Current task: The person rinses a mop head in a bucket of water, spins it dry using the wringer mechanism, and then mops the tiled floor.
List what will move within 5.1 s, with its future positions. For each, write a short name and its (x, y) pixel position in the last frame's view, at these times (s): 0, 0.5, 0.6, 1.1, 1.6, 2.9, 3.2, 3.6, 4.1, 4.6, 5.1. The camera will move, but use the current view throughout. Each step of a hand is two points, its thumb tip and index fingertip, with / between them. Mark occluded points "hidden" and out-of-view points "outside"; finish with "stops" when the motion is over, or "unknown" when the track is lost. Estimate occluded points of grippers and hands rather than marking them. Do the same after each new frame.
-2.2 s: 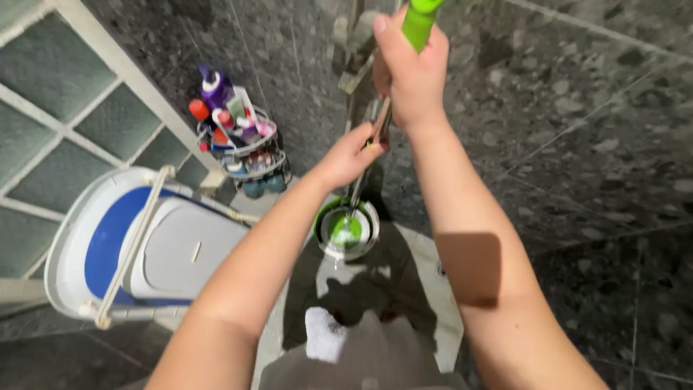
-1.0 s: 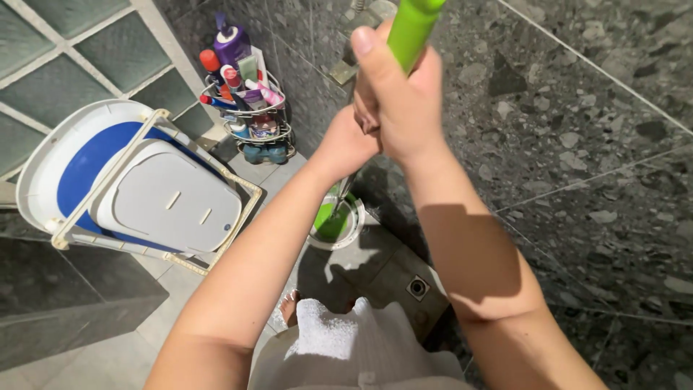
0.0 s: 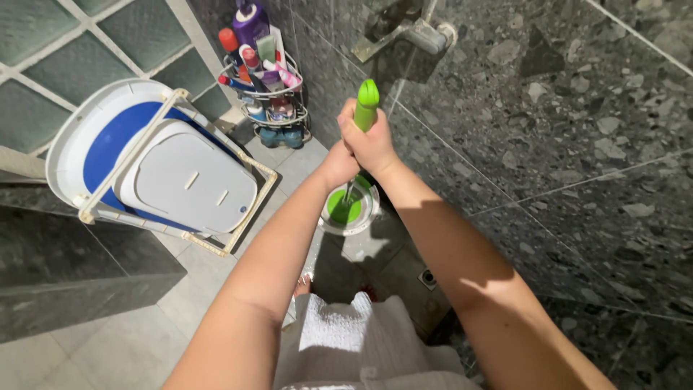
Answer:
spin mop with green grip and head: (355, 160) (360, 169) (360, 170) (332, 145) (344, 131) (388, 127) (384, 125) (367, 143) (367, 138) (366, 126) (365, 152)
left hand: (372, 151)/(378, 134) (376, 162)/(383, 147) (377, 162)/(383, 147) (352, 134)/(341, 144) (366, 131)/(356, 141) (414, 118)/(420, 97) (405, 128)/(407, 112) (384, 150)/(390, 134) (386, 139)/(388, 114) (389, 128)/(390, 108) (378, 158)/(384, 146)
right hand: (340, 118)/(348, 130) (346, 128)/(354, 138) (345, 129)/(354, 139) (403, 135)/(395, 140) (369, 149)/(368, 151) (393, 10)/(408, 54) (392, 42)/(404, 73) (364, 96)/(374, 114) (365, 79)/(377, 102) (362, 48)/(372, 69) (360, 116)/(364, 125)

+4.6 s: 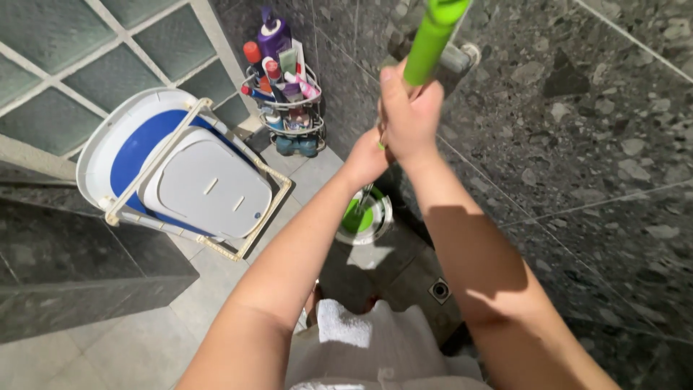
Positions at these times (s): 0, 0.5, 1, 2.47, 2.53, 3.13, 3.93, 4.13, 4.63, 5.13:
spin mop with green grip and head: (384, 144) (381, 166) (384, 186) (367, 139) (367, 135) (322, 157) (299, 157) (295, 149) (290, 145) (284, 144)
left hand: (406, 145)/(406, 125) (392, 172)/(398, 161) (398, 196)/(400, 181) unknown
right hand: (386, 74)/(394, 94) (378, 134)/(382, 143) (382, 154)/(388, 169) (363, 136)/(364, 125) (360, 131)/(361, 120) (333, 151)/(325, 124) (395, 115)/(388, 106) (403, 114)/(396, 103) (400, 118)/(393, 109) (391, 126)/(387, 115)

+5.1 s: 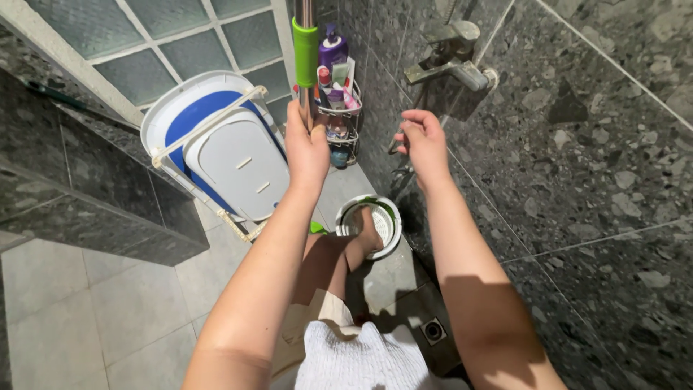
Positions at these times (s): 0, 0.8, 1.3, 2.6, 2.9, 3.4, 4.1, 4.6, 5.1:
spin mop with green grip and head: (307, 106) (313, 100) (385, 78) (399, 130) (402, 135) (401, 166) (393, 151) (399, 110) (408, 100)
left hand: (319, 121)/(311, 99) (322, 110)/(315, 88) (399, 85)/(390, 53) (405, 149)/(398, 128) (405, 157)/(401, 137) (397, 184)/(394, 166) (402, 160)/(406, 135) (416, 110)/(414, 73) (424, 95)/(412, 54)
right hand: (405, 125)/(405, 115) (402, 120)/(401, 112) (404, 41)/outside (409, 44)/(417, 71) (417, 38)/(423, 65) (407, 111)/(416, 137) (397, 97)/(400, 124) (438, 35)/(417, 40) (456, 1)/(430, 11)

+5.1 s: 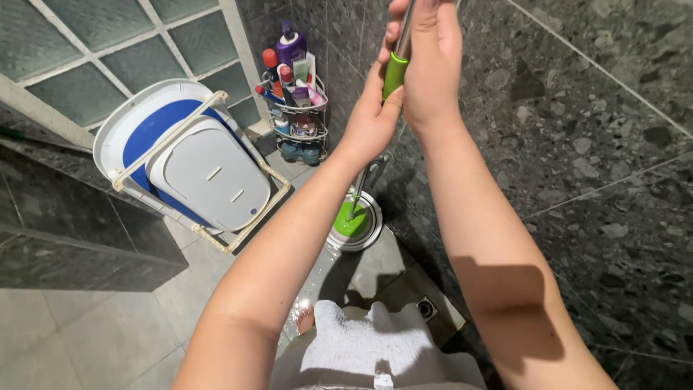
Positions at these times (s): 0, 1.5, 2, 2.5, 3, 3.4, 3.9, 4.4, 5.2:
spin mop with green grip and head: (388, 97) (374, 179) (382, 139) (381, 147) (374, 170) (373, 178) (382, 135) (376, 152) (379, 152)
left hand: (400, 89)/(383, 51) (377, 192)/(374, 163) (407, 145)/(402, 132) (405, 139)/(407, 124) (391, 164)/(395, 151) (390, 171)/(391, 151) (401, 135)/(396, 121) (394, 149)/(395, 139) (394, 146)/(394, 129)
right hand: outside/(403, 9) (382, 139)/(385, 155) (385, 75)/(391, 94) (373, 92)/(380, 107) (367, 134)/(371, 135) (369, 138)/(369, 146) (363, 85)/(363, 97) (366, 104)/(368, 117) (372, 82)/(378, 92)

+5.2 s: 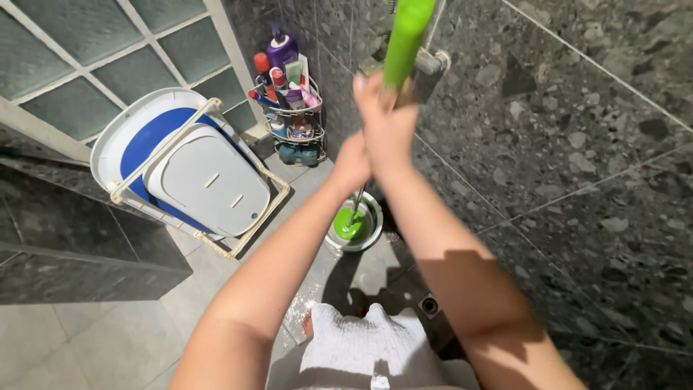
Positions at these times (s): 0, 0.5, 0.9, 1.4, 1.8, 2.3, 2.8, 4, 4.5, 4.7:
spin mop with green grip and head: (371, 152) (365, 141) (362, 162) (365, 186) (373, 130) (369, 144) (371, 179) (370, 153) (369, 183) (367, 186)
left hand: (388, 144)/(387, 127) (385, 132)/(389, 117) (382, 151)/(383, 130) (379, 183)/(376, 176) (394, 130)/(389, 118) (387, 146)/(389, 138) (382, 184)/(377, 170) (391, 133)/(387, 108) (383, 173)/(387, 160) (378, 180)/(382, 167)
right hand: (359, 82)/(366, 92) (347, 81)/(351, 93) (349, 115)/(352, 121) (367, 143)/(367, 154) (352, 57)/(356, 62) (359, 87)/(362, 100) (371, 136)/(379, 139) (362, 95)/(364, 101) (361, 155)/(358, 156) (355, 161)/(352, 165)

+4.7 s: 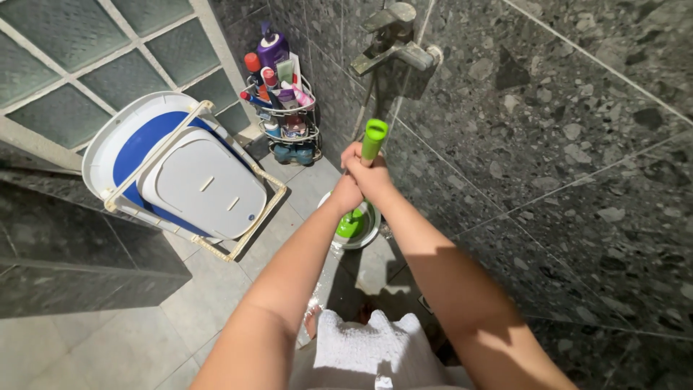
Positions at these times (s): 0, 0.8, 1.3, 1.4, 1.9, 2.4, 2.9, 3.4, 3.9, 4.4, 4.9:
spin mop with green grip and head: (361, 182) (355, 153) (354, 182) (353, 190) (366, 142) (361, 147) (362, 171) (365, 150) (358, 155) (355, 172) (354, 182)
left hand: (372, 176)/(375, 162) (376, 143)/(377, 123) (370, 170)/(375, 152) (369, 178)/(375, 159) (384, 141)/(384, 131) (379, 142)/(384, 124) (376, 174)/(380, 161) (383, 158)/(381, 148) (374, 161)/(378, 143) (366, 181)/(367, 170) (360, 192)/(355, 183)
right hand: (346, 157)/(344, 162) (338, 108)/(342, 118) (339, 155)/(339, 159) (336, 165)/(336, 170) (350, 78)/(356, 98) (347, 99)/(350, 110) (353, 139)/(352, 149) (347, 101)/(354, 117) (340, 114)/(344, 127) (342, 145)/(340, 153) (336, 157)/(340, 168)

